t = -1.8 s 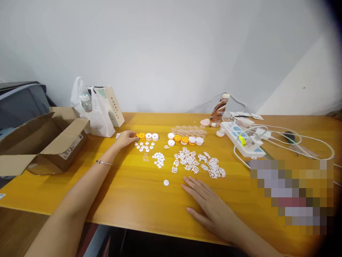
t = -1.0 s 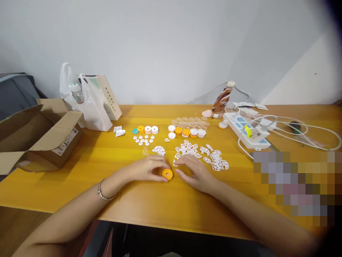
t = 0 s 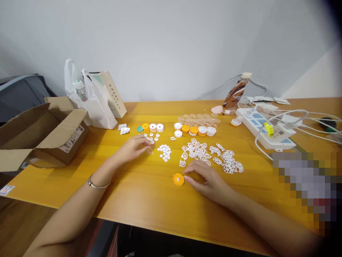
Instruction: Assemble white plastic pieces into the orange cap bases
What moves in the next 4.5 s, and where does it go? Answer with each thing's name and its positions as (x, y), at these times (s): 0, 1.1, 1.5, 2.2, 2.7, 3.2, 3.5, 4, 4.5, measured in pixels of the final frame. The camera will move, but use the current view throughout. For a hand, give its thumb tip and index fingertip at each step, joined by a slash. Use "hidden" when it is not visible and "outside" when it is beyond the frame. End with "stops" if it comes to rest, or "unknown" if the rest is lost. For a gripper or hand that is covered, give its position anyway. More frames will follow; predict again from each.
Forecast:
left hand: (150, 148)/(152, 148) (171, 166)/(172, 166) (180, 176)/(180, 177) (176, 179)/(182, 175) (177, 180)/(179, 178) (178, 181)/(179, 179) (178, 181)/(180, 178) (173, 179)/(181, 178) (173, 181)/(182, 176)
right hand: (187, 176)/(186, 177) (186, 176)/(184, 175) (184, 179)/(184, 181) (184, 176)/(183, 180) (184, 186)/(181, 177) (184, 185)/(181, 178) (184, 184)/(181, 178) (186, 180)/(182, 175) (186, 179)/(183, 177)

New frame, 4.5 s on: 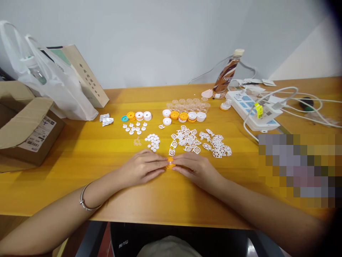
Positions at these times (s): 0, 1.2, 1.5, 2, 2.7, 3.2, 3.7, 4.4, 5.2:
small white gear: hidden hidden hidden (150, 145) (167, 167) (166, 167) (166, 167) (167, 166) hidden
left hand: (162, 171)/(171, 165) (164, 175)/(173, 167) (154, 158)/(161, 153) (148, 147)/(152, 146) (164, 165)/(167, 166) (165, 163)/(168, 165) (165, 164)/(168, 165) (161, 173)/(167, 168) (168, 169)/(169, 169)
right hand: (175, 168)/(172, 166) (175, 169)/(173, 169) (175, 169)/(172, 167) (174, 171)/(171, 163) (171, 174)/(168, 164) stops

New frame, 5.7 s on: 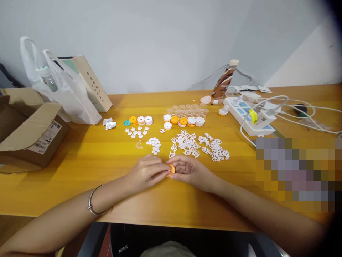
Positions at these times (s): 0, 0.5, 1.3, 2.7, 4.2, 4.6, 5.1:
orange cap base: (170, 169) (172, 166) (175, 163) (176, 160) (179, 156) (179, 159) (177, 161)
white round cap: (167, 126) (167, 126) (167, 126) (167, 126) (171, 147) (176, 155) (178, 159)
small white gear: hidden (170, 166) (173, 160) (175, 157) hidden hidden hidden
small white gear: hidden (159, 146) (174, 166) (176, 164) (180, 159) hidden hidden
left hand: (168, 174)/(172, 171) (158, 147)/(161, 145) (170, 171)/(177, 168) (166, 170)/(174, 162) (168, 152)/(175, 142) (172, 158)/(181, 152) (169, 161)/(183, 158)
right hand: (171, 179)/(168, 166) (172, 175)/(173, 162) (176, 173)/(176, 159) (177, 169)/(178, 156) (180, 162)/(176, 149) (180, 163)/(175, 152) (181, 165)/(180, 155)

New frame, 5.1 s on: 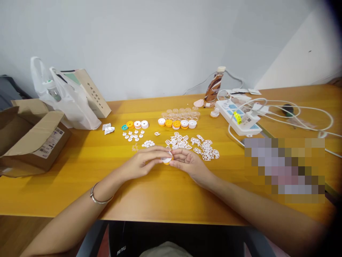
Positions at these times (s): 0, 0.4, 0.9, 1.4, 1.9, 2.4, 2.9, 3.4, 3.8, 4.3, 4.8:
orange cap base: (167, 160) (168, 161) (166, 166) (166, 165) (167, 168) (166, 165) (167, 162) (168, 157) (167, 162) (166, 164) (164, 166)
white round cap: (167, 158) (166, 159) (165, 163) (164, 162) (166, 167) (165, 165) (163, 158) (150, 167) (151, 171) stops
small white gear: hidden hidden hidden hidden hidden hidden hidden (166, 154) (163, 159) (164, 161) (164, 162)
small white gear: hidden hidden hidden hidden hidden hidden hidden (166, 158) (163, 163) (162, 165) (160, 168)
left hand: (160, 160)/(172, 157) (160, 163)/(172, 154) (159, 166)/(173, 159) (159, 164)/(172, 158) (159, 168)/(173, 164) (159, 168)/(171, 160) (160, 163)/(168, 154) (147, 171)/(153, 167) (158, 161)/(164, 154) (159, 163)/(163, 161) (162, 162)/(164, 162)
right hand: (170, 164)/(171, 155) (169, 167)/(170, 158) (169, 167)/(166, 160) (170, 167)/(164, 160) (169, 170)/(164, 163) (168, 168)/(163, 160) (169, 170)/(166, 157) (171, 165)/(169, 152) (169, 170)/(166, 157) (168, 173)/(165, 159) (167, 173)/(163, 161)

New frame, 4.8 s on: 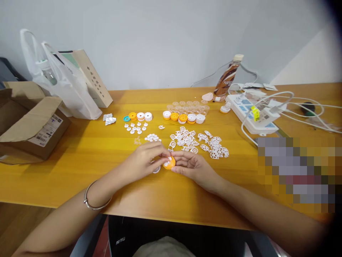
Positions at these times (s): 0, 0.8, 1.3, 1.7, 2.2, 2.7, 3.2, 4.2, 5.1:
orange cap base: (169, 163) (172, 159) (171, 158) (171, 161) (172, 161) (170, 158) (170, 159) (172, 156) (173, 156)
white round cap: (156, 168) (156, 168) (156, 168) (156, 168) (156, 168) (156, 168) (156, 168) (155, 167) (169, 154)
small white gear: (166, 164) hidden hidden hidden hidden (167, 160) (168, 159) (169, 157) hidden
left hand: (168, 159)/(170, 158) (165, 165)/(174, 163) (168, 160)/(172, 153) (170, 164)/(175, 161) (170, 164)/(171, 164) (163, 154)/(171, 151) (170, 158)/(170, 150) (157, 173)/(160, 162) (167, 161)/(172, 150)
right hand: (173, 170)/(169, 157) (175, 168)/(169, 153) (175, 167)/(171, 152) (173, 168)/(169, 156) (172, 169)/(167, 157) (173, 166)/(170, 153) (173, 166)/(169, 152) (175, 163)/(172, 149) (175, 164)/(172, 151)

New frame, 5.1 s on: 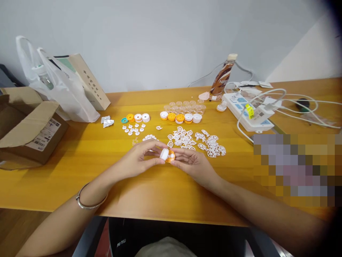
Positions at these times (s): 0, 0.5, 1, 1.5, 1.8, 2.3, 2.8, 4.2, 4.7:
orange cap base: (170, 156) (170, 159) (171, 162) (170, 159) (171, 159) (171, 160) (167, 167) hidden hidden
white round cap: (165, 153) (167, 158) (169, 161) (168, 158) (169, 158) (169, 159) (166, 165) (163, 170) (163, 170)
clear plastic cap: hidden hidden hidden hidden hidden hidden hidden (203, 126) (183, 145)
left hand: (164, 161)/(169, 150) (168, 165)/(174, 154) (170, 168)/(171, 158) (168, 164)/(172, 151) (170, 166)/(172, 153) (169, 166)/(176, 155) (168, 174)/(174, 166) (168, 154)/(170, 155) (169, 159)/(168, 151)
right hand: (172, 163)/(169, 151) (171, 165)/(167, 153) (174, 165)/(173, 152) (171, 166)/(169, 152) (171, 167)/(165, 150) (170, 167)/(165, 152) (169, 170)/(176, 158) (200, 127)/(201, 124) (187, 141)/(188, 139)

